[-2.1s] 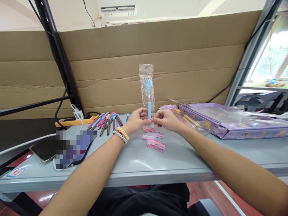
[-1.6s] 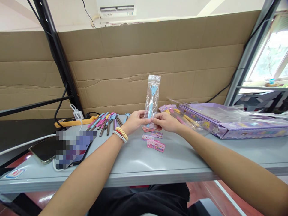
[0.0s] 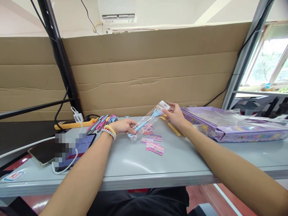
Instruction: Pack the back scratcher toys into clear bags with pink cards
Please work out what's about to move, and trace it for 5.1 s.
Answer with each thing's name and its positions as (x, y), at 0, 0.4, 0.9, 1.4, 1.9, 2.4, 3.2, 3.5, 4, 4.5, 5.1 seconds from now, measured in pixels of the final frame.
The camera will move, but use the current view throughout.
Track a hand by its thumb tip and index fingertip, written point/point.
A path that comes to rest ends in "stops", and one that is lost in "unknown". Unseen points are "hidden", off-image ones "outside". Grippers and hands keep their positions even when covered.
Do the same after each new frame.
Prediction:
blue back scratcher in clear bag: (149, 119) (140, 105) (145, 104) (149, 106) (150, 110) (151, 113) stops
pink-purple header card: hidden (149, 127) (149, 127) (153, 127) (165, 110) (167, 109) (174, 103) stops
left hand: (137, 135)/(139, 131) (135, 123)/(135, 118) (132, 121)/(135, 117) (133, 123)/(137, 119) (133, 124)/(137, 120) stops
right hand: (162, 110)/(167, 106) (160, 117)/(161, 116) (147, 127)/(150, 126) (153, 133)/(152, 126) (164, 113)/(167, 115) (166, 111)/(170, 114) (172, 105)/(174, 109) (171, 107)/(173, 109) (171, 105)/(174, 107) (174, 106)/(176, 107) (173, 106)/(178, 105)

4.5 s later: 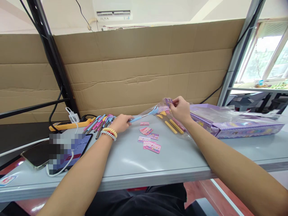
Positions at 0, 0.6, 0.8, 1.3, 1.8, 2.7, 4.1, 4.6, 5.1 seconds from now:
blue back scratcher in clear bag: (149, 112) (149, 112) (149, 112) (149, 113) (149, 112) (148, 112) (150, 113) (151, 113) (142, 99)
pink-purple header card: (168, 102) (169, 102) (167, 102) (166, 105) (162, 107) (162, 106) (165, 106) (166, 105) (149, 81)
left hand: (129, 124)/(134, 121) (129, 123)/(134, 120) (130, 123)/(134, 120) (129, 123)/(134, 121) (129, 124)/(134, 121) (129, 124)/(133, 121) (131, 124)/(135, 122) (132, 124)/(136, 122) (138, 121)/(138, 118)
right hand: (170, 104)/(173, 105) (170, 104)/(174, 103) (169, 105)/(174, 102) (164, 105)/(166, 100) (167, 106)/(164, 106) (166, 105)/(163, 104) (164, 105)/(163, 107) (162, 108)/(163, 107) (167, 99)/(164, 105)

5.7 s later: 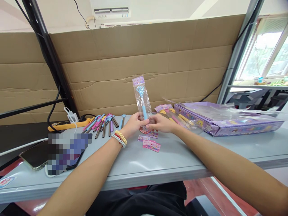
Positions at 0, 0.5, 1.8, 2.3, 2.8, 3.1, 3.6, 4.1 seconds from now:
blue back scratcher in clear bag: (142, 101) (152, 91) (178, 116) (176, 112) (178, 114) stops
pink-purple header card: (138, 81) (146, 66) (170, 105) hidden hidden hidden hidden hidden
left hand: (152, 120)/(146, 118) (151, 118)/(149, 119) (151, 123)/(149, 124) (144, 124)/(144, 124) (121, 123)/(120, 123) (116, 123)/(113, 121) (113, 124)/(111, 122) (110, 125)/(107, 124)
right hand: (146, 127)/(146, 127) (156, 118)/(162, 120) (184, 122)/(191, 121) (175, 122)/(178, 121) (170, 117)/(173, 118) (157, 123)/(159, 123) (155, 125)/(157, 125) (155, 127)/(156, 127)

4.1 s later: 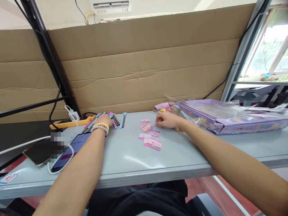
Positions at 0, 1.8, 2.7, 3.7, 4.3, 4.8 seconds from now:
metal back scratcher with blue claw: hidden (162, 111) (163, 108) (157, 110) (147, 114) (148, 116)
blue handle sleeve: hidden hidden (135, 115) (131, 116) (126, 116) (127, 117)
right hand: (156, 125)/(158, 125) (155, 107)/(151, 113) (162, 105)/(155, 109) (158, 105)/(156, 108) (157, 115)/(158, 112) (157, 117)/(159, 118)

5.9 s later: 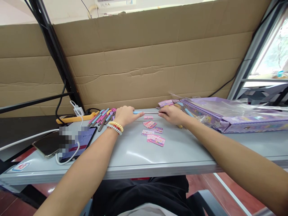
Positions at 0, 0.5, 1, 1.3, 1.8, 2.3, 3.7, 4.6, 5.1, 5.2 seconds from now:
metal back scratcher with blue claw: (155, 113) (155, 113) (154, 117) (153, 114) (155, 120) (154, 117) (171, 109) (166, 100) (157, 117) (156, 118)
blue handle sleeve: (135, 113) (136, 113) (143, 116) (142, 113) (143, 117) (145, 114) (156, 114) (158, 115) (174, 126) (173, 128)
left hand: (145, 113)/(133, 117) (145, 113)/(132, 118) (153, 116)/(139, 119) (145, 114)/(139, 116) (142, 117)/(134, 120) (145, 115)/(139, 116) (152, 115)/(150, 120) (152, 123)/(149, 126) (139, 113)/(136, 105) (140, 114)/(138, 105)
right hand: (159, 114)/(161, 118) (158, 114)/(160, 117) (154, 117)/(157, 121) (154, 115)/(158, 119) (152, 120)/(159, 127) (152, 117)/(161, 124) (155, 111)/(149, 115) (159, 103)/(160, 110) (154, 119)/(164, 125) (153, 120)/(164, 127)

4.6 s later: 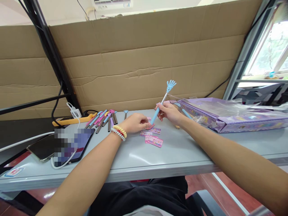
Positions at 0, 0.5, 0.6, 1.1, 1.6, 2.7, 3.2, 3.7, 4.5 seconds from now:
metal back scratcher with blue claw: (163, 101) (154, 118) (154, 120) (150, 116) (148, 119) (149, 117) (152, 117) (146, 114) (159, 107)
blue handle sleeve: (155, 116) (171, 127) (170, 128) (158, 118) hidden (155, 118) (158, 118) (155, 118) (148, 114)
left hand: (150, 124)/(147, 127) (137, 115)/(134, 106) (138, 115)/(136, 107) (129, 113)/(129, 112) (136, 120)/(133, 123) (136, 114)/(133, 114) (139, 118)/(135, 113) (150, 115)/(149, 119) (152, 116)/(155, 110)
right hand: (156, 104)/(157, 111) (151, 120)/(162, 126) (151, 121)/(162, 128) (155, 120)/(159, 123) (152, 120)/(157, 122) (151, 119)/(155, 122) (152, 119)/(158, 123) (149, 119)/(155, 124) (147, 118)/(147, 119)

